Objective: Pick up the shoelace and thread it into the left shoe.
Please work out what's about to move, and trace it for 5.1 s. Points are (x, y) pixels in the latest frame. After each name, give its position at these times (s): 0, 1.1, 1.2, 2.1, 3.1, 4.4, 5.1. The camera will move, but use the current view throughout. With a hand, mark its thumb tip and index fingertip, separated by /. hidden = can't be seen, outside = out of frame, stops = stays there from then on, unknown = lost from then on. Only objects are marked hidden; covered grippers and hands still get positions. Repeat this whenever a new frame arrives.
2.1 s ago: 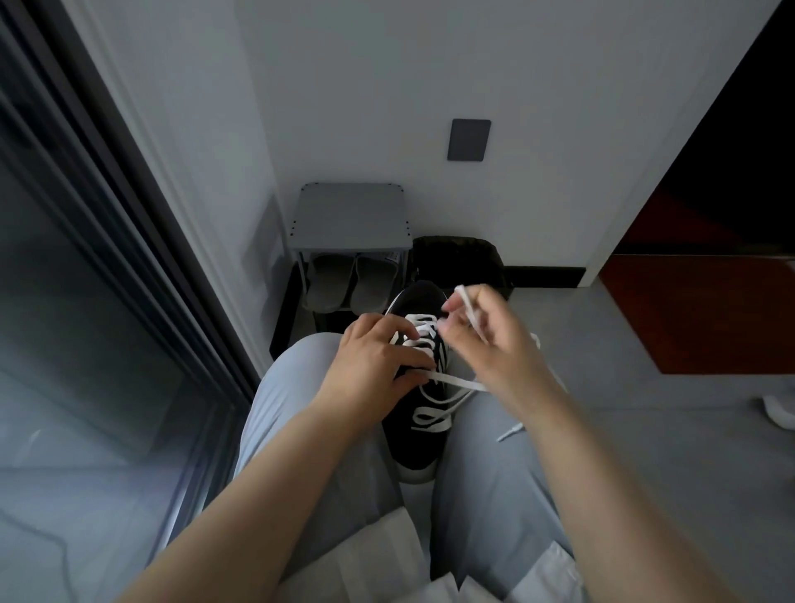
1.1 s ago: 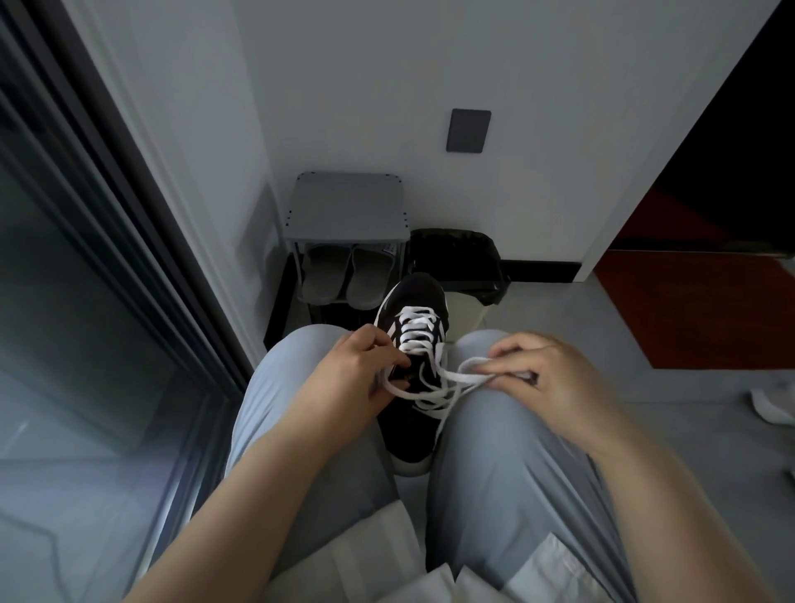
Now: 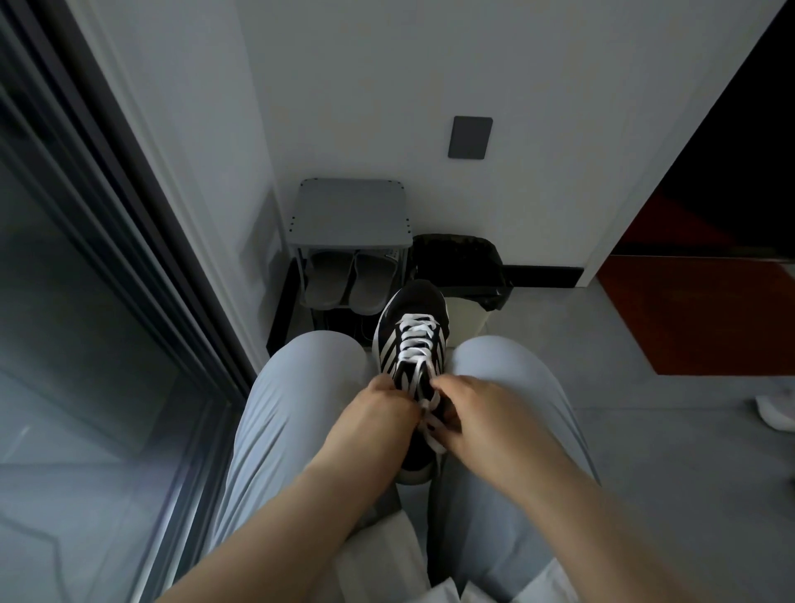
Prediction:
white shoelace: (419, 370) (414, 359) (412, 360) (406, 360) stops
left hand: (412, 450)/(413, 442) (402, 432)/(403, 439) (405, 387)/(402, 387) (397, 342)/(397, 348) (401, 343)/(397, 348) (396, 342)/(392, 341) (391, 324)/(386, 319)
right hand: (427, 406)/(424, 378) (398, 422)/(396, 417) (404, 392)/(403, 391) (414, 338)/(418, 348) (407, 343)/(415, 346) (418, 332)/(417, 336) (421, 313)/(428, 324)

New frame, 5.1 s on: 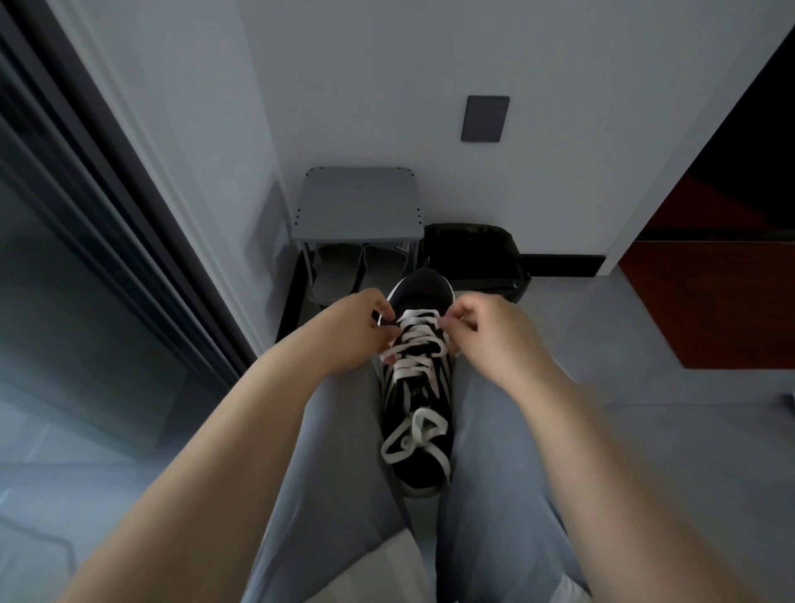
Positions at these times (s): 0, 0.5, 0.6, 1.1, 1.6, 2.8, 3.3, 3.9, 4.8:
left hand: (401, 327)/(397, 322) (414, 337)/(405, 333) (414, 335)/(407, 329) (405, 319)/(405, 325) (411, 319)/(402, 319) (421, 327)/(416, 304) (422, 321)/(419, 315) (396, 318)/(387, 322) (399, 330)/(399, 330)
right hand: (434, 316)/(442, 328) (422, 321)/(430, 327) (425, 316)/(431, 324) (426, 319)/(434, 303) (428, 317)/(433, 319) (428, 292)/(428, 296) (425, 313)/(441, 320) (433, 310)/(441, 320) (430, 331)/(443, 332)

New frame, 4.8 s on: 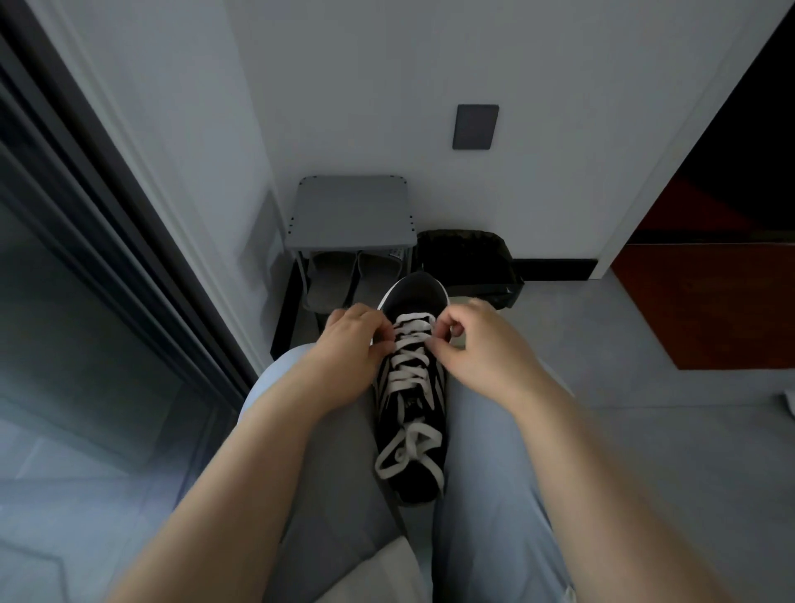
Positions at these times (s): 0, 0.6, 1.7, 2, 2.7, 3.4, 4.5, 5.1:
left hand: (392, 337)/(392, 337) (393, 326)/(390, 326) (417, 335)/(406, 326) (407, 334)/(405, 331) (403, 338)/(392, 345) (403, 345)/(399, 343) (385, 340)/(383, 341) (391, 345)/(386, 346)
right hand: (422, 338)/(435, 339) (422, 334)/(432, 338) (422, 306)/(429, 317) (425, 325)/(428, 318) (406, 330)/(427, 342) (420, 341)/(427, 346) (431, 341)/(452, 359) (419, 339)/(429, 348)

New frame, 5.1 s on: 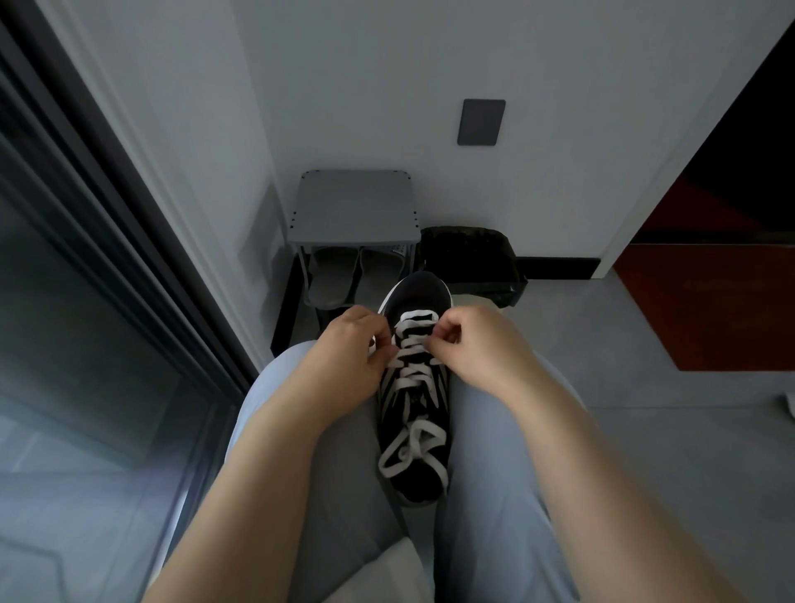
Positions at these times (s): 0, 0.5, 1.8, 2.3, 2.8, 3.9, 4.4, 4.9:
left hand: (396, 344)/(391, 345) (424, 352)/(412, 340) (408, 359)/(410, 346) (424, 367)/(424, 353) (392, 366)/(383, 360) (416, 388)/(416, 369) (395, 370)/(390, 370) (404, 373)/(400, 331)
right hand: (424, 338)/(434, 347) (430, 338)/(428, 340) (408, 364)/(417, 359) (429, 355)/(426, 356) (430, 371)/(433, 375) (417, 375)/(428, 364) (429, 370)/(435, 373) (436, 377)/(451, 388)

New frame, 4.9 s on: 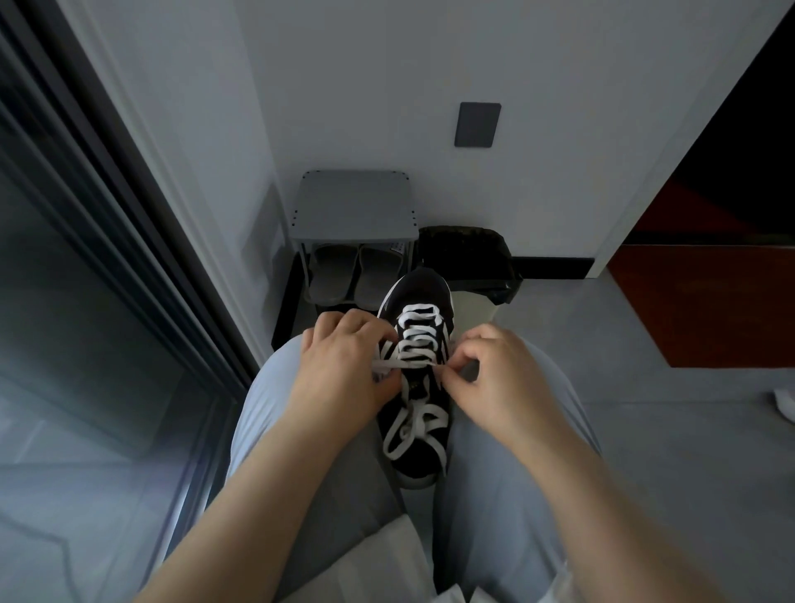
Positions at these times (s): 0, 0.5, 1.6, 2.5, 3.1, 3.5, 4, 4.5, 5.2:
left hand: (402, 360)/(399, 320) (403, 395)/(413, 387) (415, 447)/(412, 448) (402, 472)/(405, 421) (402, 447)/(404, 443) (409, 404)/(391, 332) (407, 298)/(400, 291) (410, 320)/(401, 320) (420, 332)/(410, 322)
right hand: (433, 364)/(447, 374) (437, 410)/(434, 400) (409, 448)/(410, 435) (434, 487)/(462, 468) (416, 426)/(428, 445) (430, 446)/(437, 408) (416, 311)/(430, 315) (421, 290)/(428, 297) (424, 323)/(426, 326)

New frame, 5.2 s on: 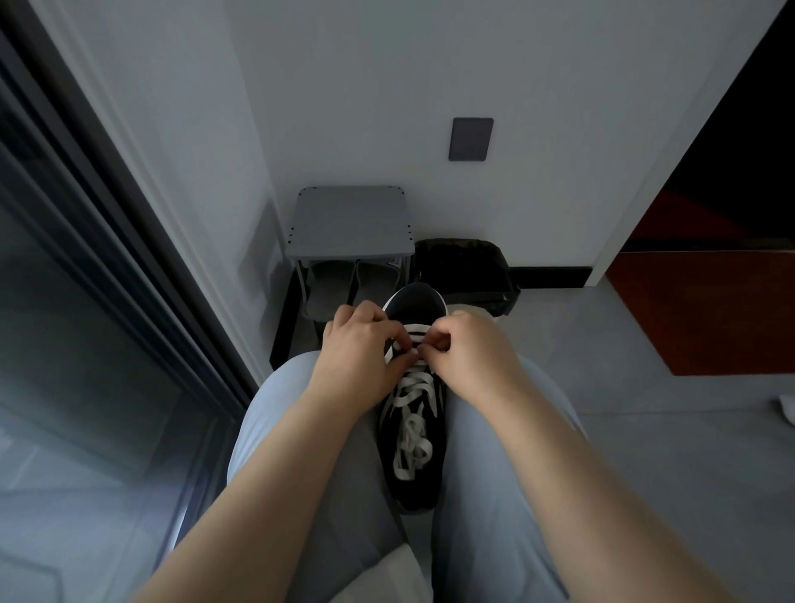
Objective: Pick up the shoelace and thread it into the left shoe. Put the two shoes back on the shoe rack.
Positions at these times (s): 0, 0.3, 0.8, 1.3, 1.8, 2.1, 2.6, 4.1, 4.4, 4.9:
black sneaker with white stripes (left shoe): (412, 397) (410, 395) (411, 396) (410, 398) (410, 398) (411, 398) (415, 397) (390, 404) (395, 388) hidden
white shoelace: (414, 388) (410, 386) (412, 388) (411, 392) (413, 389) (412, 385) (420, 383) (391, 396) hidden hidden
black sneaker with white stripes (right shoe): hidden hidden hidden hidden hidden hidden hidden (437, 414) (433, 362) (452, 386)
left hand: (416, 350)/(406, 340) (395, 339)/(388, 336) (416, 362)/(394, 356) (403, 356)/(383, 340) (415, 372)/(409, 361) (408, 380)/(393, 353) (414, 397)/(385, 333) (395, 428)/(384, 421) (429, 375)/(421, 375) (438, 404)/(437, 410)
right hand: (420, 341)/(422, 344) (422, 336)/(428, 339) (416, 354)/(430, 346) (424, 367)/(429, 350) (415, 370)/(428, 359) (417, 375)/(429, 361) (448, 421)/(448, 406) (447, 425)/(453, 430) (445, 383)/(452, 383) (489, 425)/(481, 401)

